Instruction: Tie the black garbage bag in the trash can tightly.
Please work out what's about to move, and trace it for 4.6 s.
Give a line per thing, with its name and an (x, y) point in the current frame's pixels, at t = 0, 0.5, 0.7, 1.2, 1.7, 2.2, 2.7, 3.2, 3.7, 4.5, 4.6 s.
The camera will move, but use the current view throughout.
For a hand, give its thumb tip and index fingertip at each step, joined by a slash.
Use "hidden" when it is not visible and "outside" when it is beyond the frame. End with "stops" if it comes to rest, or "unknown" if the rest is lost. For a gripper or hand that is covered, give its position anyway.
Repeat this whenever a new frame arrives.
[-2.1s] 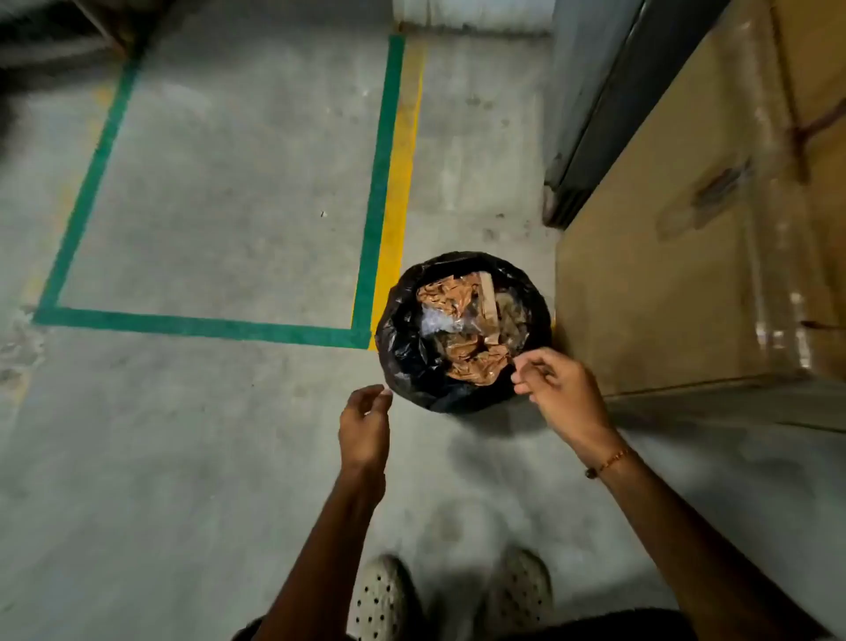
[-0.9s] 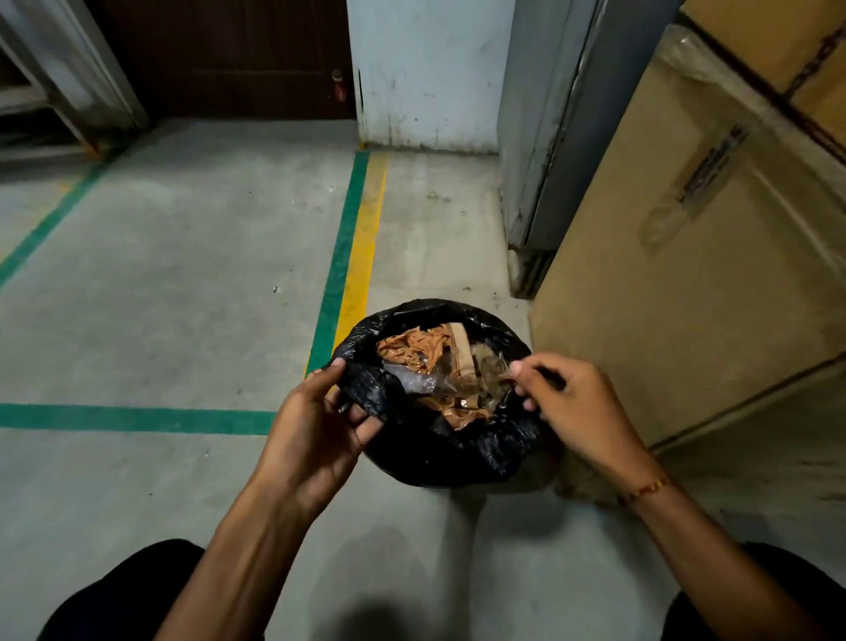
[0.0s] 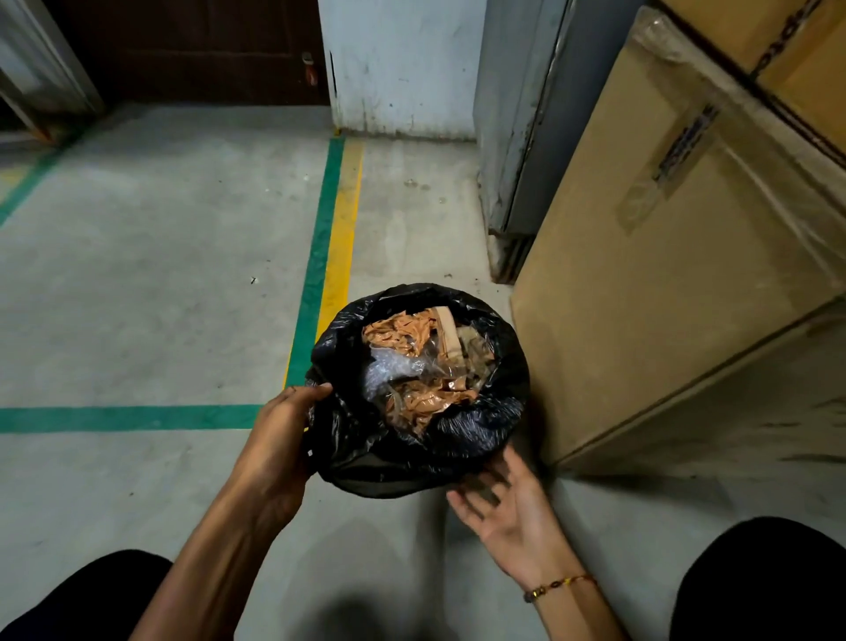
black garbage bag: (419, 390) (417, 381) (421, 367) (435, 369) (421, 374) (417, 370) (421, 381) (438, 374) (436, 375) (422, 357) (424, 356)
left hand: (334, 389)/(343, 388) (319, 389)/(323, 378) (311, 361)/(292, 364) (360, 363)/(346, 325) (512, 475)/(516, 465) (507, 472)/(512, 460) (489, 380)/(496, 301) (485, 292)/(496, 291) (409, 257)/(413, 249) (309, 322)/(303, 354) (315, 352)/(315, 379)
right hand: (493, 447)/(474, 448) (510, 453)/(498, 453) (538, 412)/(552, 414) (526, 396)/(525, 400) (527, 372)/(534, 374) (532, 303)/(527, 313) (522, 332)/(512, 330) (534, 325)/(528, 319) (540, 343)/(518, 347) (550, 350)/(529, 349) (550, 352)/(527, 351)

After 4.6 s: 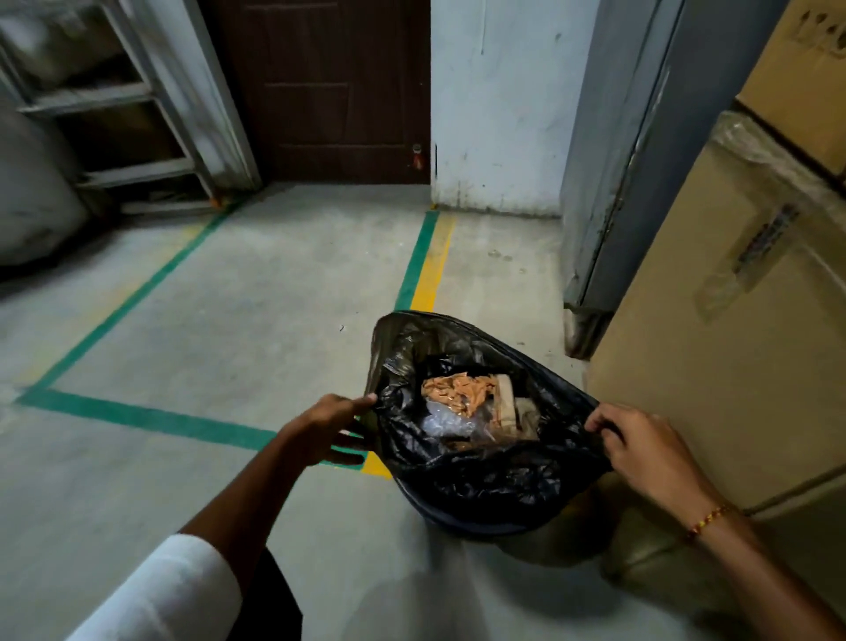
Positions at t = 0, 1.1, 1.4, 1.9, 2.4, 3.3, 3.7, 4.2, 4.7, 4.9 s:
black garbage bag: (478, 420) (449, 426) (476, 421) (482, 428) (474, 421) (467, 398) (471, 409) (462, 430) (475, 407) (478, 411)
left hand: (379, 400)/(376, 425) (357, 412)/(346, 404) (363, 376)/(321, 337) (381, 390)/(368, 390) (268, 369)/(257, 379) (266, 344)/(268, 351) (313, 345)/(329, 337) (364, 386)/(350, 379) (372, 333)/(360, 338) (375, 329)/(367, 344)
right hand: (612, 437)/(586, 433) (572, 468)/(569, 443) (601, 423)/(604, 430) (618, 444)/(608, 441) (643, 390)/(659, 375) (674, 323)/(674, 335) (645, 318)/(631, 315) (532, 384)/(546, 370) (556, 358)/(554, 358) (567, 357)/(562, 357)

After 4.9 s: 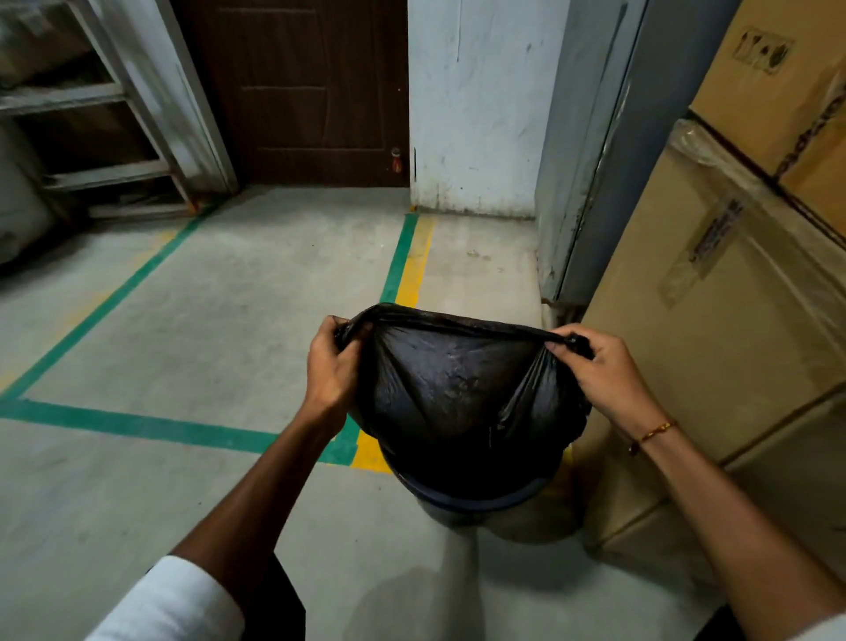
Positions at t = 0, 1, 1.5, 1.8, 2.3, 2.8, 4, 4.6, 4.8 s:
black garbage bag: (467, 397) (472, 381) (470, 383) (467, 380) (487, 382) (497, 386) (479, 386) (490, 385) (494, 386)
left hand: (367, 322)/(359, 337) (465, 422)/(424, 363) (460, 414)/(415, 357) (461, 412)/(416, 354) (487, 407)/(441, 346) (480, 379)/(462, 339) (451, 378)/(411, 326) (515, 412)/(500, 355) (533, 407)/(506, 357)
right hand: (547, 344)/(543, 343) (542, 326)/(541, 330) (566, 369)/(602, 324) (512, 428)/(551, 368) (543, 356)/(541, 343) (542, 349)/(539, 337) (508, 355)/(516, 338) (510, 359)/(521, 330) (535, 344)/(551, 316)

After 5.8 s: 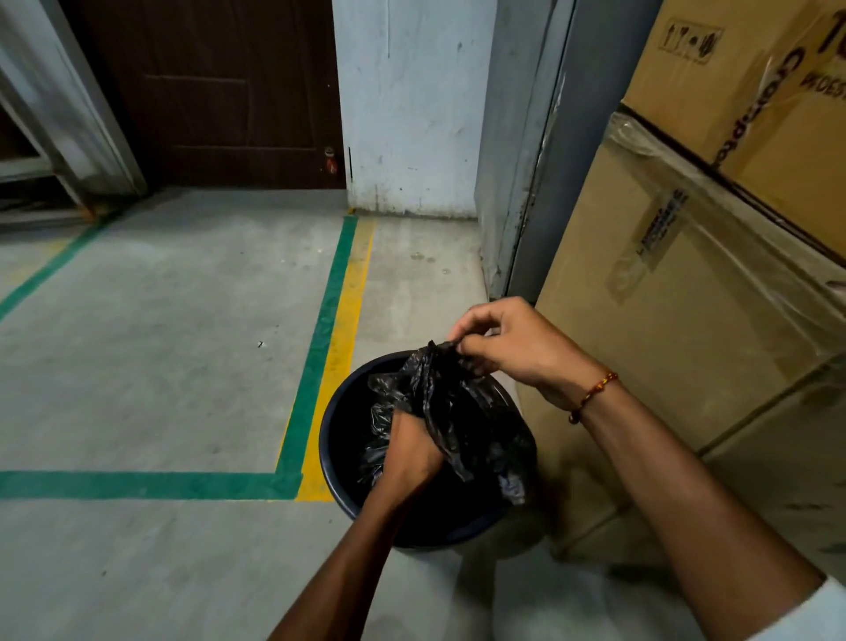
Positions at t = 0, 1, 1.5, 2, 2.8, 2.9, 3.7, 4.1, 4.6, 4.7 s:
black garbage bag: (447, 426) (453, 414) (438, 413) (460, 403) (449, 408) (450, 411) (438, 407) (442, 406) (441, 416) (434, 416)
left hand: (461, 398)/(462, 364) (477, 425)/(474, 401) (456, 386)/(453, 389) (487, 366)/(468, 343) (470, 472)/(415, 373) (482, 480)/(424, 376) (450, 406)/(434, 386) (453, 405)/(445, 378) (452, 418)/(421, 410) (436, 407)/(431, 396)
right hand: (458, 345)/(447, 345) (464, 339)/(462, 313) (470, 441)/(463, 362) (430, 405)/(430, 377) (454, 342)/(443, 351) (461, 344)/(447, 352) (441, 341)/(440, 345) (440, 365)/(445, 348) (435, 446)/(447, 396) (434, 455)/(454, 376)

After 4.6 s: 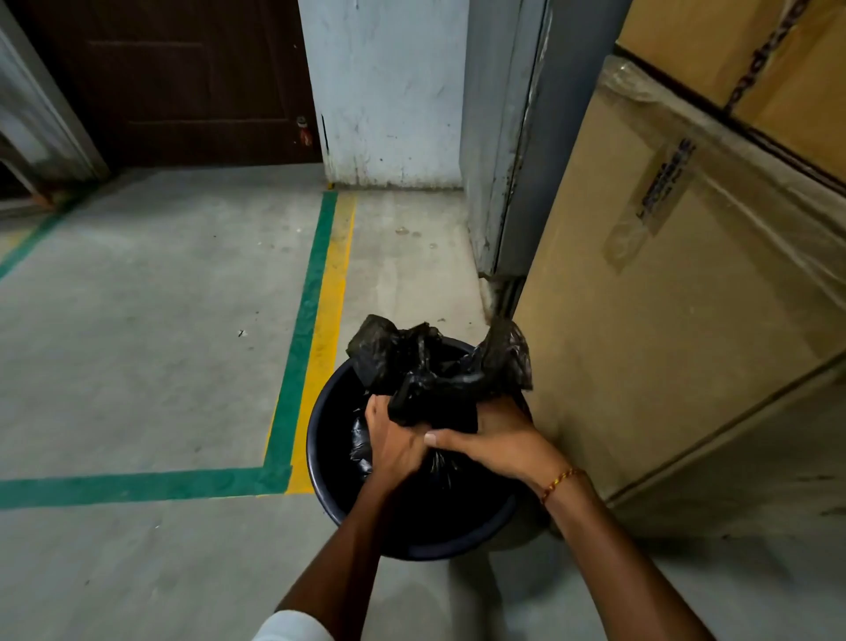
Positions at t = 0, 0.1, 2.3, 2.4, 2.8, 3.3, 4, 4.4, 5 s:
black garbage bag: (430, 403) (423, 404) (408, 437) (416, 449) (415, 424) (386, 404) (377, 439) (403, 469) (413, 455)
left hand: (441, 406)/(410, 396) (423, 394)/(419, 382) (373, 350)/(358, 314) (413, 438)/(400, 373) (446, 462)/(401, 356) (406, 398)/(409, 415) (353, 402)/(359, 384) (416, 413)/(410, 379) (379, 390)/(404, 389)
right hand: (423, 437)/(435, 382) (423, 447)/(442, 360) (415, 370)/(408, 402) (416, 370)/(411, 400) (391, 356)/(386, 394) (366, 366)/(355, 364) (411, 314)/(431, 277) (410, 421)/(402, 382) (436, 406)/(423, 414)

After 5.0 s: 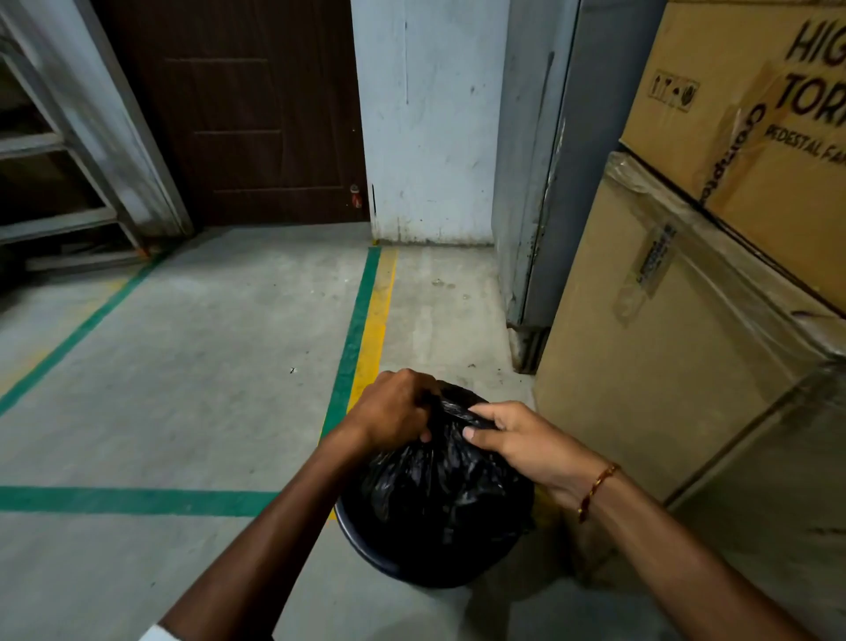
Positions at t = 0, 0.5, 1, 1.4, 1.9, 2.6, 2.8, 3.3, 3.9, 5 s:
black garbage bag: (443, 476) (422, 457) (426, 467) (427, 454) (423, 446) (411, 458) (421, 466) (431, 462) (418, 447) (427, 460)
left hand: (417, 419)/(437, 419) (399, 397)/(430, 391) (407, 399)/(426, 402) (421, 401)/(413, 411) (462, 414)/(439, 415) (453, 352)/(450, 391) (452, 380)/(437, 410) (432, 399)/(406, 415) (402, 378)/(401, 387) (429, 415)/(424, 398)
right hand: (463, 435)/(452, 442) (414, 440)/(408, 440) (458, 370)/(446, 424) (462, 388)/(459, 420) (391, 437)/(381, 453) (393, 415)/(392, 404) (417, 411)/(404, 408) (438, 376)/(434, 376) (448, 392)/(434, 365) (452, 384)/(445, 392)

